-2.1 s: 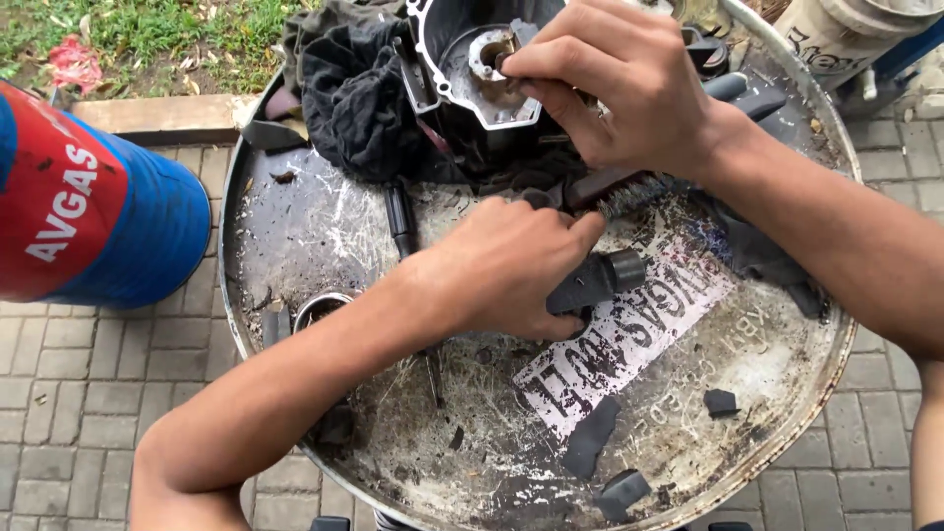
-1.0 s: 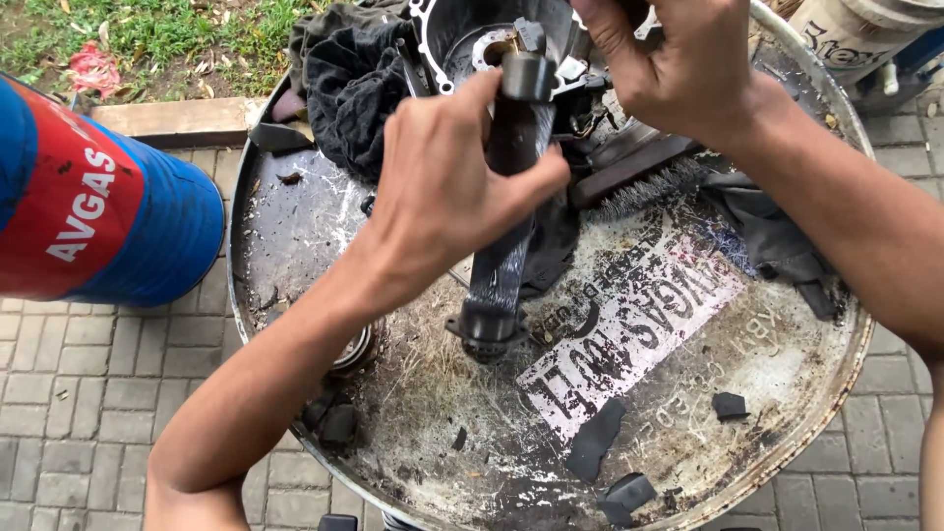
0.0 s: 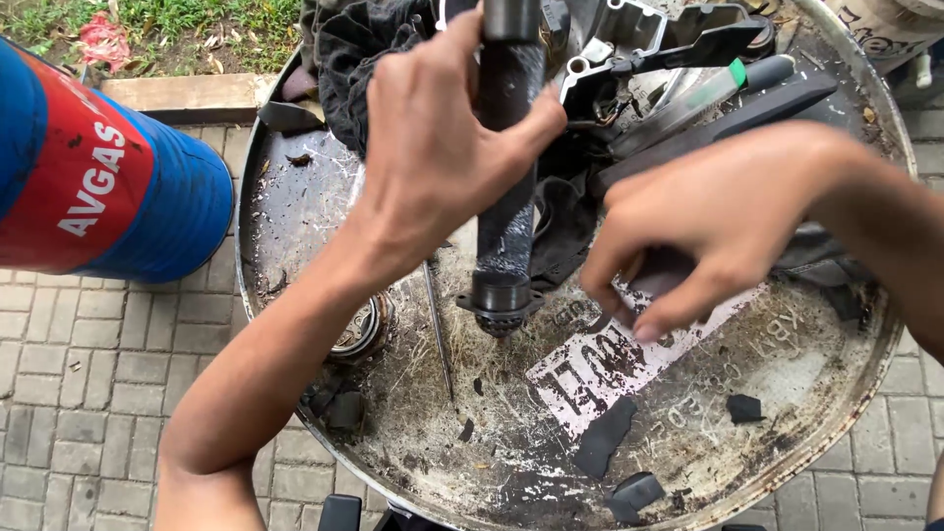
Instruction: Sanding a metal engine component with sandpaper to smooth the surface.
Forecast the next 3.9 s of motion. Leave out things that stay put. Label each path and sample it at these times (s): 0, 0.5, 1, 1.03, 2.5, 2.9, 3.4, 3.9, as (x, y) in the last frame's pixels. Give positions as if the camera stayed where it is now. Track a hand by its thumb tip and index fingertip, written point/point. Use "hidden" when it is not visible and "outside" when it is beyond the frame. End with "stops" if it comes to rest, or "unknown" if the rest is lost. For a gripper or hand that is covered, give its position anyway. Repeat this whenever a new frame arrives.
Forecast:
long dark metal shaft with flanged end: (507, 174) (520, 200) (523, 219) (523, 220) (530, 208) (531, 215) (530, 215) (528, 222)
folded maroon sandpaper: (661, 270) (668, 152) (667, 177) (667, 178) (634, 182) (634, 184) (641, 188) (695, 67)
left hand: (554, 87)/(514, 72) (563, 116)/(508, 41) (560, 141)/(481, 11) (559, 140)/(485, 11) (511, 33)/(544, 14) (524, 6)/(503, 55) (518, 19)/outside (538, 42)/(577, 26)
right hand: (638, 343)/(653, 337) (624, 218)/(673, 191) (601, 213)/(660, 188) (601, 213)/(660, 188) (543, 139)/(545, 173) (544, 145)/(558, 178) (541, 157)/(611, 172) (587, 103)/(628, 96)

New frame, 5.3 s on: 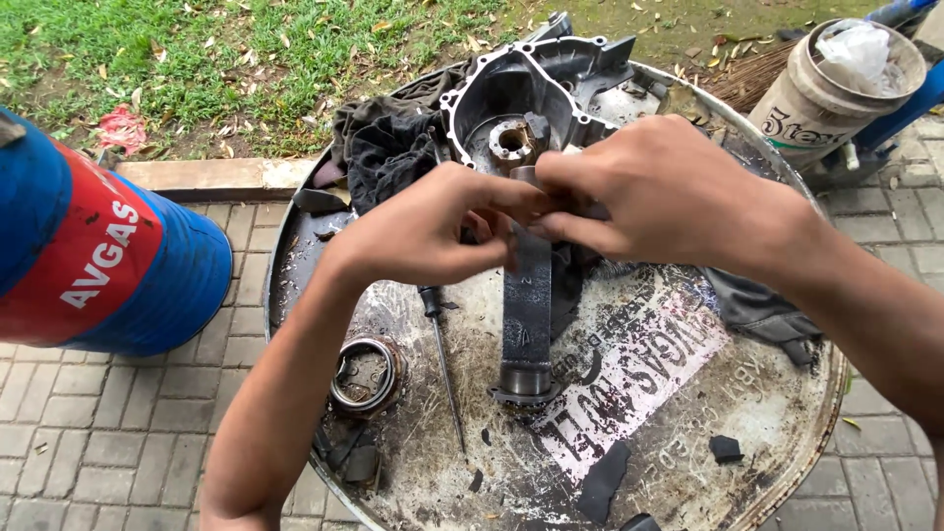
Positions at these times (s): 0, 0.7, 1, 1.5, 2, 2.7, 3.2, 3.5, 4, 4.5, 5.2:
folded maroon sandpaper: (593, 211) (598, 233) (603, 258) (618, 230) (627, 256) (633, 265) (636, 209) (581, 203) (542, 218) (530, 261) (533, 272)
left hand: (506, 241)/(555, 233) (487, 260)/(552, 244) (496, 273)/(561, 229) (464, 293)/(565, 223) (397, 320)/(573, 253) (401, 315)/(581, 260) (521, 196)/(537, 211) (525, 209)/(458, 225) (520, 228)/(492, 246) (519, 229)/(483, 248) (519, 228)/(477, 247)
right hand: (542, 227)/(565, 207) (536, 281)/(545, 243) (548, 240)/(541, 227) (548, 266)/(549, 216) (563, 272)/(561, 237) (577, 265)/(566, 239) (607, 227)/(615, 221) (565, 235)/(548, 193) (577, 219)/(541, 224) (560, 269)/(530, 289) (568, 263)/(535, 299)

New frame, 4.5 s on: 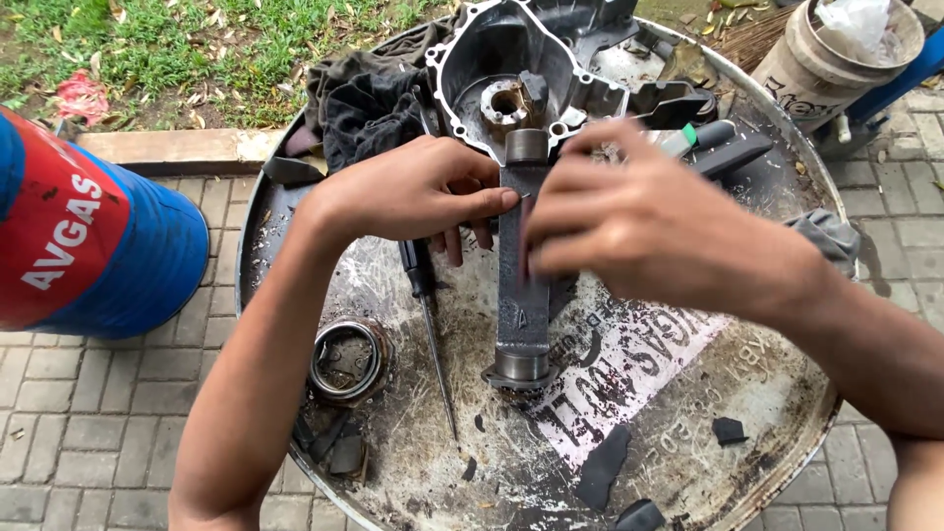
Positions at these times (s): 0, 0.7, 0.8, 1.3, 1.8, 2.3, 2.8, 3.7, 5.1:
folded maroon sandpaper: (528, 239) (533, 251) (535, 282) (542, 285) (502, 266) (500, 218) (493, 254) (486, 274) (497, 268)
left hand: (515, 203)/(476, 224) (515, 202)/(469, 224) (514, 202)/(474, 224) (513, 201)/(472, 225) (508, 188)/(457, 206) (504, 182)/(461, 206) (510, 181)/(452, 197) (510, 185)/(457, 201) (509, 185)/(461, 202)
right hand: (562, 248)/(529, 270) (571, 242)/(535, 281) (571, 290)/(532, 308) (578, 300)/(541, 319) (542, 274)/(504, 302) (536, 246)/(507, 251) (522, 289)/(502, 290) (520, 299)/(500, 292) (535, 289)/(507, 287)

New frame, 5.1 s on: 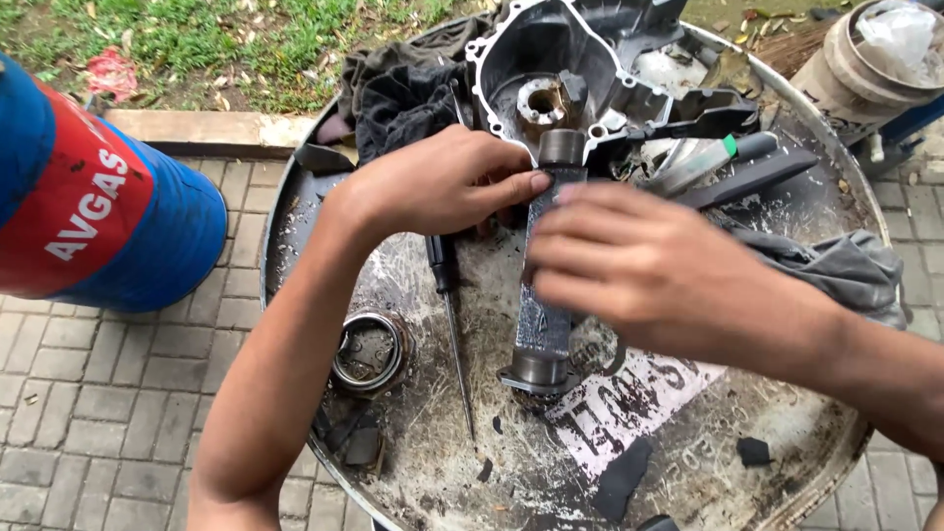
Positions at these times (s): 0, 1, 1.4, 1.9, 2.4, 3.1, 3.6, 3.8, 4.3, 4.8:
right hand: (567, 292)/(539, 288) (553, 334)/(520, 341) (539, 286)/(538, 287) (549, 289)/(526, 299) (558, 290)/(521, 323) (550, 308)/(524, 321) (540, 293)/(530, 303) (549, 279)/(527, 284) (548, 329)/(522, 324) (540, 316)/(527, 316)

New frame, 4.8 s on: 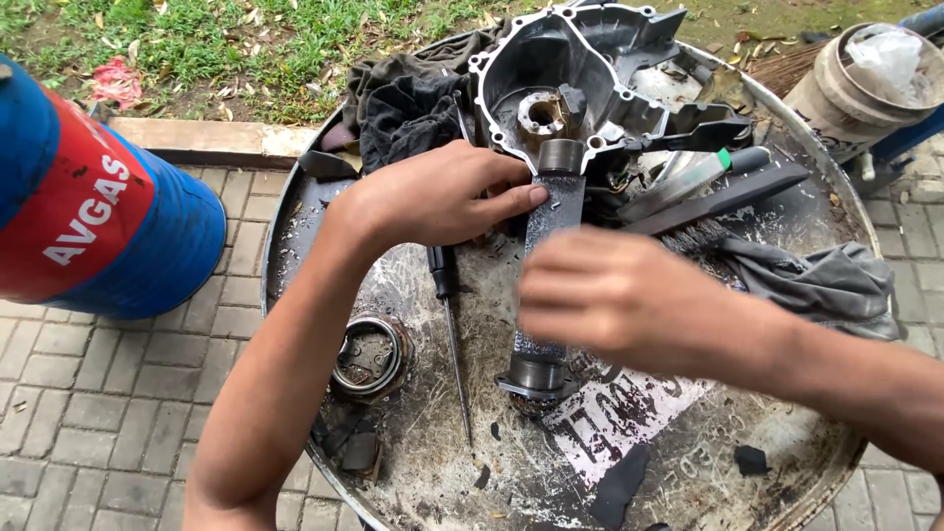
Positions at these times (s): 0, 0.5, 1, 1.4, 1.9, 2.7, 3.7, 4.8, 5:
folded maroon sandpaper: hidden hidden hidden (566, 214) (535, 311) (522, 271) (582, 275) (569, 291) (572, 291)
left hand: (544, 197)/(500, 211) (545, 199)/(497, 212) (545, 196)/(497, 210) (563, 205)/(542, 237) (554, 194)/(524, 228) (523, 191)/(509, 222) (558, 219)/(528, 235) (552, 230)/(501, 226) (554, 231)/(499, 225)
right hand: (540, 322)/(527, 321) (554, 338)/(530, 334) (549, 339)/(524, 349) (607, 185)/(570, 208) (569, 317)/(527, 335) (559, 261)/(532, 279) (624, 264)/(573, 289) (595, 301)/(557, 307) (603, 297)/(567, 311)

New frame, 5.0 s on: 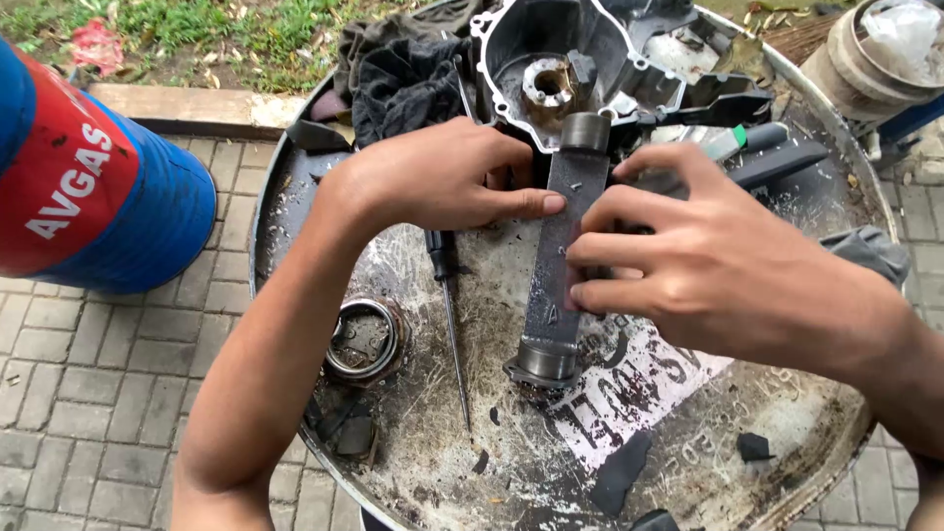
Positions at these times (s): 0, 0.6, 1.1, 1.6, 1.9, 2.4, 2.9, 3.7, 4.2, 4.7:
folded maroon sandpaper: (578, 274) (568, 306) (570, 311) (568, 316) (578, 312) (572, 305) (578, 297) (571, 277) stops
right hand: (611, 281)/(572, 296) (589, 315)/(560, 321) (603, 312)/(570, 333) (605, 312)/(566, 343) (589, 332)/(579, 339) (608, 320)/(571, 330) (611, 316)/(571, 326) (595, 333)/(566, 330) (585, 325)/(565, 328) (568, 324)/(567, 320)

